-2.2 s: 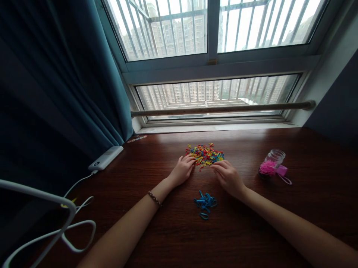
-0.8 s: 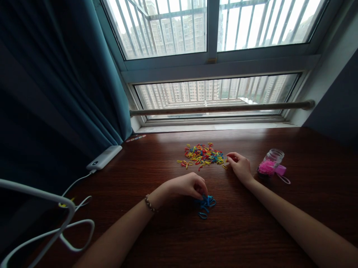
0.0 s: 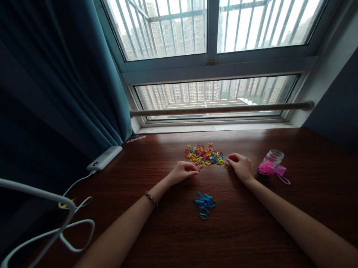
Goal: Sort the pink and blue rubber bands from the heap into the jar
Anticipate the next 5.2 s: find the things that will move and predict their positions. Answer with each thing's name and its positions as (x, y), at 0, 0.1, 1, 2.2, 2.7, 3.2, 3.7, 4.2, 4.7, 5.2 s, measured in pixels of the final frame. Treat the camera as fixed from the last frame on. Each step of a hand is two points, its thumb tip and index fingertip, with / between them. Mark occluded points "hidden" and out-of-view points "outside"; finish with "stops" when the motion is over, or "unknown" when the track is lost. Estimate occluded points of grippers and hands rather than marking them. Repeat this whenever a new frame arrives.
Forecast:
left hand: (199, 173)/(198, 173) (199, 172)/(198, 173) (197, 169)/(197, 171) (199, 170)/(201, 163) (198, 169)/(199, 162) (198, 171)/(203, 164) (205, 179)/(206, 177) (211, 200)/(210, 199) (198, 158)/(201, 157) (200, 161)/(206, 159)
right hand: (228, 158)/(228, 158) (227, 158)/(229, 159) (227, 156)/(223, 155) (222, 162)/(221, 165) (219, 163)/(217, 157) (220, 162)/(215, 156) (220, 164)/(216, 165) (223, 159)/(222, 160) (213, 171)/(211, 172) (218, 165)/(214, 163)

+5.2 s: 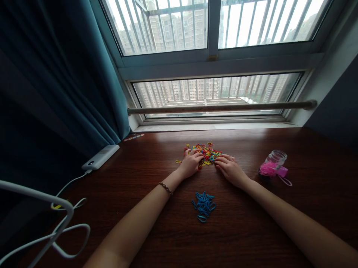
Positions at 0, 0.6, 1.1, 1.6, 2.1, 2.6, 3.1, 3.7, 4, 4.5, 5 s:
blue rubber band: hidden hidden hidden hidden hidden hidden (222, 160) (207, 179) hidden hidden hidden
blue rubber band: hidden hidden hidden hidden hidden hidden hidden (197, 157) (202, 164) (207, 197) hidden
left hand: (199, 161)/(206, 159) (202, 161)/(205, 162) (198, 159)/(202, 154) (200, 182)/(202, 180) (208, 172)/(210, 173) (200, 164)/(204, 157) (199, 163)/(202, 156) (196, 158)/(197, 155) (201, 167)/(202, 164) (206, 198)/(211, 194) (198, 164)/(203, 160)
right hand: (218, 166)/(213, 164) (221, 165)/(217, 165) (223, 162)/(217, 159) (210, 184)/(207, 186) (222, 165)/(216, 161) (222, 164)/(217, 163) (225, 162)/(221, 162) (211, 181)/(209, 180) (216, 170)/(214, 171) (226, 163)/(223, 161) (227, 162)/(225, 163)

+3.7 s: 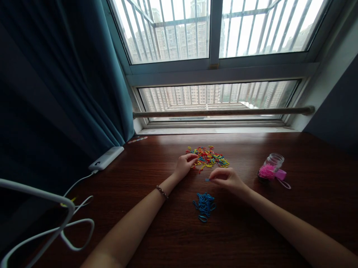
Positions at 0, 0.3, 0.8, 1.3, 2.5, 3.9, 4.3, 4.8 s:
blue rubber band: (198, 159) (203, 165) (208, 196) hidden hidden hidden hidden hidden
left hand: (198, 159)/(199, 157) (203, 168)/(204, 165) (207, 197)/(211, 194) (199, 166)/(204, 162) (200, 163)/(200, 160) (192, 159)/(194, 155) (190, 155)/(192, 151) (205, 189)/(207, 183)
right hand: (212, 181)/(210, 181) (216, 171)/(214, 172) (226, 165)/(223, 163) (227, 164)/(225, 165) (213, 178)/(209, 179) (210, 180)/(210, 185) (218, 168)/(216, 171) (223, 166)/(219, 166)

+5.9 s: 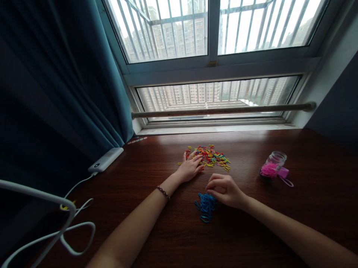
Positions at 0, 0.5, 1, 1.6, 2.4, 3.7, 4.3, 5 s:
left hand: (203, 166)/(205, 159) (203, 163)/(203, 153) (212, 191)/(214, 189) (191, 153)/(191, 149) (193, 155)/(196, 154) (190, 154)/(191, 153) (208, 198)/(210, 196) (196, 161)/(200, 153)
right hand: (210, 192)/(206, 192) (217, 177)/(215, 183) (223, 161)/(221, 161) (211, 161)/(207, 158) (226, 149)/(221, 148) (212, 200)/(207, 195) (221, 156)/(218, 156) (217, 161)/(217, 163)

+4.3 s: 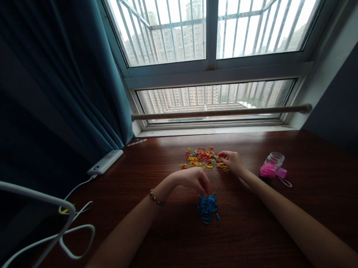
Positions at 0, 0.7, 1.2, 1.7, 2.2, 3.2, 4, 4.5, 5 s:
blue rubber band: hidden hidden hidden hidden hidden hidden hidden (214, 161) (210, 187)
left hand: (208, 199)/(210, 197) (196, 162)/(199, 155) (193, 159)/(196, 155) (191, 158)/(190, 156) (188, 157)/(189, 157) (189, 156)/(190, 155) (207, 193)/(204, 196) (203, 197)/(206, 198) (201, 170)/(201, 177)
right hand: (220, 157)/(217, 157) (217, 163)/(217, 165) (219, 159)/(221, 162) (217, 162)/(215, 164) (217, 160)/(214, 160) (218, 160)/(218, 161) (216, 161)/(217, 162) (214, 161)/(219, 162) (212, 189)/(212, 186)

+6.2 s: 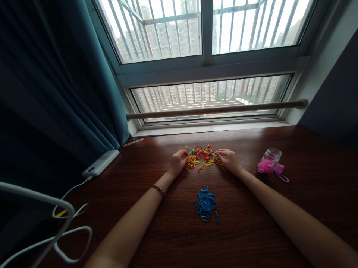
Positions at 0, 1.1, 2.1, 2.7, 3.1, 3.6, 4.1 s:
blue rubber band: hidden hidden hidden (200, 168) (203, 170) (202, 168) (204, 175)
blue rubber band: hidden hidden (222, 154) (221, 149) (207, 185) hidden hidden
left hand: (189, 156)/(189, 156) (202, 168)/(202, 170) (190, 157)/(190, 156) (201, 167)/(201, 167) (201, 170)/(201, 170) (199, 169)/(201, 170) (206, 175)/(206, 175)
right hand: (218, 154)/(214, 154) (212, 160)/(210, 159) (225, 155)/(223, 155) (224, 149)/(223, 150) (215, 178)/(209, 177) (227, 146)/(226, 148) (221, 158)/(221, 157)

